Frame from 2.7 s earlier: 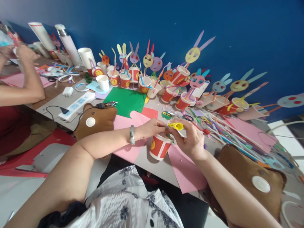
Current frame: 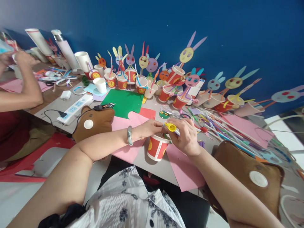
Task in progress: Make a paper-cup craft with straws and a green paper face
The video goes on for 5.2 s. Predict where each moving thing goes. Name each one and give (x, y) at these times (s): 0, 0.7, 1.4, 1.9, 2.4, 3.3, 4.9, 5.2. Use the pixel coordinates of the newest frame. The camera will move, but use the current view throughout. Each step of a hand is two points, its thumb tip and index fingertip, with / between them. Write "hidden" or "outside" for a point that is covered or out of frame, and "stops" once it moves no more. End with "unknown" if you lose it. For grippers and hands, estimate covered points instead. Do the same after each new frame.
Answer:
red paper cup with straws: (157, 147) (158, 147) (159, 144) (158, 138) (159, 141) (161, 147) stops
yellow glue tube: (171, 127) (176, 124) (185, 121) (161, 155) (162, 149) (177, 137) (176, 126) (179, 124)
left hand: (172, 132)/(168, 134) (173, 132)/(167, 134) (172, 127)/(167, 130) (170, 122)/(168, 125) unknown
right hand: (168, 127)/(168, 124) (170, 125)/(173, 120) (175, 123)/(182, 118) (160, 148)/(159, 153) (159, 143)/(160, 148) (166, 137)/(168, 131) (170, 126)/(169, 119) unknown

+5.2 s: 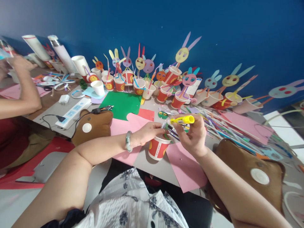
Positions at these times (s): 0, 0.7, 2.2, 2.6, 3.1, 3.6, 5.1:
red paper cup with straws: (159, 147) (158, 147) (153, 130) (153, 130) (153, 130) (154, 131) (155, 134)
yellow glue tube: (176, 125) (183, 121) (182, 120) (182, 129) (184, 130) stops
green paper face: (162, 115) (162, 115) (162, 115) (162, 115) (162, 115) (162, 115) (172, 100)
left hand: (174, 131)/(168, 134) (174, 133)/(168, 135) (160, 116)/(159, 118) (161, 115)/(159, 116) (162, 115)/(160, 117) (163, 116)/(159, 118) (165, 119)/(162, 121)

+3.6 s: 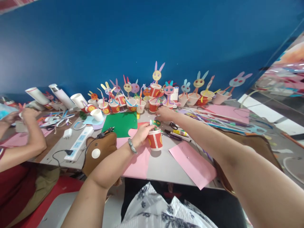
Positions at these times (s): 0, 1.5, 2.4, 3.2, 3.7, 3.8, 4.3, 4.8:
red paper cup with straws: (155, 139) (157, 142) (160, 147) (158, 143) (159, 144) (159, 144) (159, 144) (157, 142)
green paper face: (157, 123) (161, 110) (159, 123) (156, 120) stops
left hand: (158, 125)/(156, 127) (161, 127)/(158, 128) (164, 126)/(162, 134) (159, 123)/(158, 130) (159, 125)/(157, 131) (159, 125)/(157, 132) (159, 126)/(157, 132) (159, 126)/(158, 129)
right hand: (157, 119)/(156, 116) (159, 108)/(163, 106) (159, 120)/(158, 113) (156, 124)/(157, 125) stops

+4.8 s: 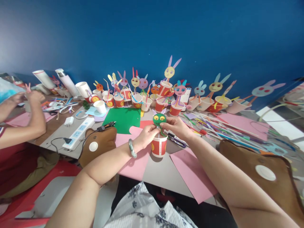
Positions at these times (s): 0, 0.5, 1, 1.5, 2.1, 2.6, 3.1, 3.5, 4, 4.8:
red paper cup with straws: (159, 145) (159, 146) (160, 146) (160, 147) (160, 147) (160, 147) (155, 136) (153, 131) (155, 134) (158, 139)
green paper face: (160, 120) (160, 121) (161, 121) (162, 122) (161, 121) (161, 121) (152, 112) (146, 108) (149, 110) (154, 114)
left hand: (164, 128)/(162, 131) (164, 129)/(162, 133) (164, 129)/(162, 133) (165, 131)/(163, 134) (166, 130)/(163, 133) (166, 129)/(163, 133) (157, 119)/(156, 123) (153, 116)/(152, 119) (154, 118)/(155, 121) (159, 123)/(160, 126)
right hand: (159, 124)/(161, 127) (158, 126)/(158, 126) (159, 125)/(161, 128) (158, 126)/(160, 128) (158, 126)/(159, 127) (159, 126)/(160, 127) (161, 120)/(162, 125) (176, 114)/(177, 113) outside/(301, 118) (192, 130)/(193, 130)

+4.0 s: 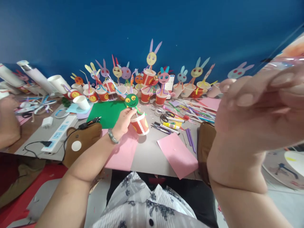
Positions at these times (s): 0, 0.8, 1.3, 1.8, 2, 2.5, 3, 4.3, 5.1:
red paper cup with straws: (140, 124) (143, 129) (144, 129) (143, 127) (143, 126) (137, 118) (138, 113) (145, 113) (147, 113)
green paper face: (132, 101) (137, 105) (137, 105) (135, 104) (134, 104) (128, 98) (131, 99) (149, 97) (150, 98)
left hand: (138, 109)/(139, 112) (143, 113)/(144, 116) (143, 113)/(146, 117) (141, 112)/(143, 116) (140, 111)/(141, 114) (135, 105)/(137, 109) (137, 104)/(137, 108) (146, 109)/(144, 103) (143, 106)/(142, 104)
right hand: (275, 81)/(257, 91) (176, 116)/(177, 117) (178, 117)/(178, 118) (179, 116)/(178, 116) (179, 116)/(178, 117) (181, 115)/(178, 117) (179, 115)/(178, 116) (163, 121)/(164, 118) (162, 122)/(163, 120)

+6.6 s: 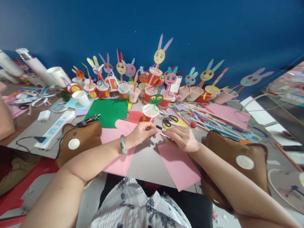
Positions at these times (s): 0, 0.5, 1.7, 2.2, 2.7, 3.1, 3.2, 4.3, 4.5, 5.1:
pink paper sheet with cut edge: (120, 156) (120, 156) (120, 156) (120, 156) (120, 156) (120, 156) (120, 156) (118, 150) (119, 146) (115, 146)
left hand: (160, 130)/(155, 134) (160, 136)/(156, 136) (161, 137)/(155, 138) (160, 139)/(155, 139) (160, 139)/(155, 140) (153, 139)/(151, 142) (149, 136)/(150, 140) (129, 137)/(134, 136) (117, 126)/(120, 130) (120, 129)/(113, 125)
right hand: (161, 137)/(162, 136) (188, 116)/(185, 116) (201, 121)/(199, 123) (195, 117)/(195, 117) (190, 119)/(191, 121) (188, 121)/(189, 123) (187, 122)/(189, 123) stops

